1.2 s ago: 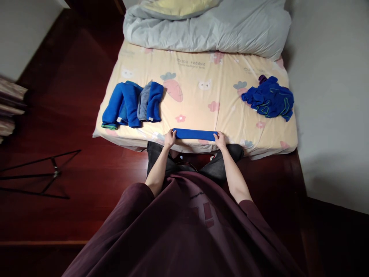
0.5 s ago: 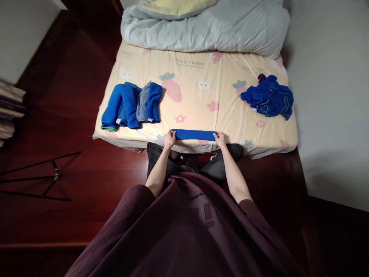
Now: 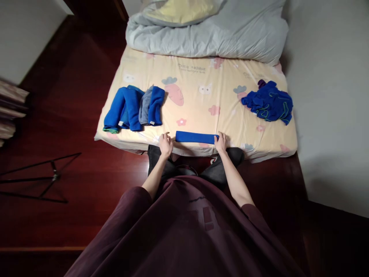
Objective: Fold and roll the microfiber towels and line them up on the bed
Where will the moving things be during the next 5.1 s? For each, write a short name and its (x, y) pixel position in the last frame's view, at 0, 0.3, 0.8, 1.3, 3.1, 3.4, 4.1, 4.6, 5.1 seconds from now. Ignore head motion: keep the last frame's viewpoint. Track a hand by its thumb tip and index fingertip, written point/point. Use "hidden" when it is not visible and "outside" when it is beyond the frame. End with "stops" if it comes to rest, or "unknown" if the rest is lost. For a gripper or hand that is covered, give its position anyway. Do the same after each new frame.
rolled blue microfiber towel: (197, 138) (198, 137) (199, 136) (192, 123) (148, 113) (149, 113) (147, 112) stops
left hand: (170, 138)/(170, 132) (197, 152)/(198, 150) (190, 132)/(189, 135) (187, 116)/(183, 114) (146, 112)/(141, 106) (146, 112)/(142, 107) (144, 118)/(121, 97) (151, 133)/(146, 123) (191, 166)/(196, 166)
right hand: (216, 136)/(218, 132) (201, 139)/(199, 133) (201, 138)/(198, 134) (192, 133)/(193, 125) unknown

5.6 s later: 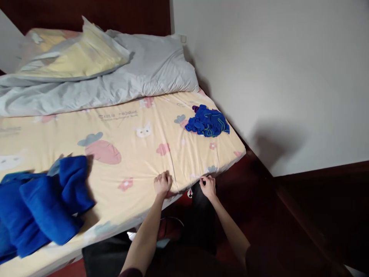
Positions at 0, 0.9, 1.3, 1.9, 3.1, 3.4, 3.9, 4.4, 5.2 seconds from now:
blue microfiber towel with green trim: (210, 125) (207, 132) (184, 181) (182, 203) (210, 256) (225, 262) (237, 252) (220, 222) (144, 212)
left hand: (169, 176)/(169, 177) (169, 176)/(170, 176) (169, 175)/(170, 176) (151, 258)/(154, 245) (213, 243)/(216, 238) (205, 223)/(210, 220) (162, 202)/(169, 198) (83, 224)/(93, 219) outside
right hand: (202, 180)/(200, 179) (199, 154)/(197, 154) (161, 240)/(159, 242) (140, 267)/(132, 273) outside outside outside/(289, 271) unknown

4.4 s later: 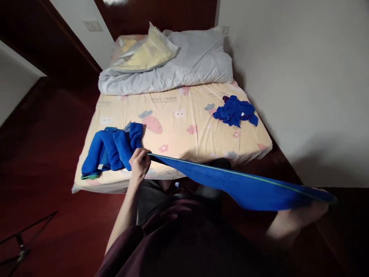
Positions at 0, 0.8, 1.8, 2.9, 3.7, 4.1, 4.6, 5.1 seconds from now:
blue microfiber towel with green trim: (231, 183) (179, 154) (185, 141) (186, 136) stops
left hand: (147, 153)/(151, 153) (97, 131)/(93, 130) (123, 124)/(122, 123) (151, 163)/(154, 164) (169, 146)/(169, 139) (176, 150)/(174, 142) (177, 150)/(175, 142) (160, 154)/(158, 147)

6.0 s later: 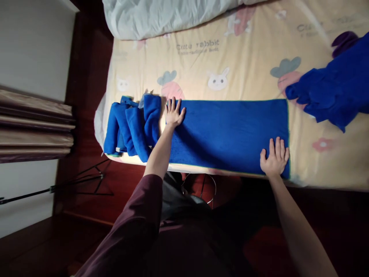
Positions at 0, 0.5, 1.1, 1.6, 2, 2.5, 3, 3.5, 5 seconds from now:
left hand: (187, 108)/(181, 99) (192, 121)/(189, 111) (204, 135)/(203, 123) (204, 136)/(204, 123) (204, 136)/(204, 123) (204, 135)/(203, 123) (176, 148)/(173, 137) (173, 171)/(169, 160) (212, 170)/(215, 164)
right hand: (264, 151)/(271, 139) (264, 151)/(271, 139) (216, 130)/(218, 117) (222, 122)/(225, 108) (280, 104)/(287, 93) (254, 127)/(259, 115) (277, 139)/(284, 127) (265, 175)/(274, 163) (214, 169)/(214, 170)

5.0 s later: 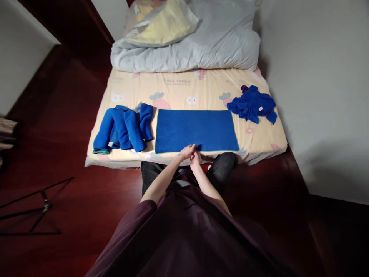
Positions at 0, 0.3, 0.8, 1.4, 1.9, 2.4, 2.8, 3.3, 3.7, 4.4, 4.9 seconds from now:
blue microfiber towel with green trim: (196, 130) (196, 131) (197, 132) (195, 131) (197, 130) (201, 132) (212, 109) (199, 105) (191, 124) (190, 101) (188, 129)
left hand: (194, 154)/(196, 150) (193, 151)/(195, 149) (195, 115)/(198, 113) (199, 111)/(198, 111) (197, 106)/(197, 105) (193, 86)/(191, 87) (168, 63)/(167, 61) (129, 61)/(128, 54) (113, 86)/(117, 79) (146, 80)/(145, 74) (164, 144)/(163, 141)

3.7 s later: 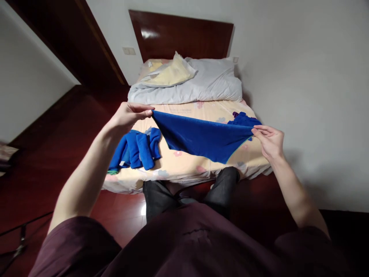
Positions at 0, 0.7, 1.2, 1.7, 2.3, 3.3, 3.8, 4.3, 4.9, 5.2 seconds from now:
blue microfiber towel with green trim: (203, 138) (197, 123) (193, 147) (194, 149) (194, 153) (194, 155) (194, 155) (192, 149) stops
left hand: (154, 113)/(153, 109) (167, 109)/(165, 105) (171, 161)/(170, 158) (169, 162)/(168, 160) (172, 171)/(169, 168) (174, 139)/(174, 139) (174, 136)/(174, 136) (173, 134)/(173, 134) (189, 143)/(187, 138) (186, 162)/(186, 156)
right hand: (250, 129)/(254, 127) (227, 118)/(230, 117) (214, 160)/(217, 160) (217, 161)/(220, 161) (215, 167)/(220, 164) unknown

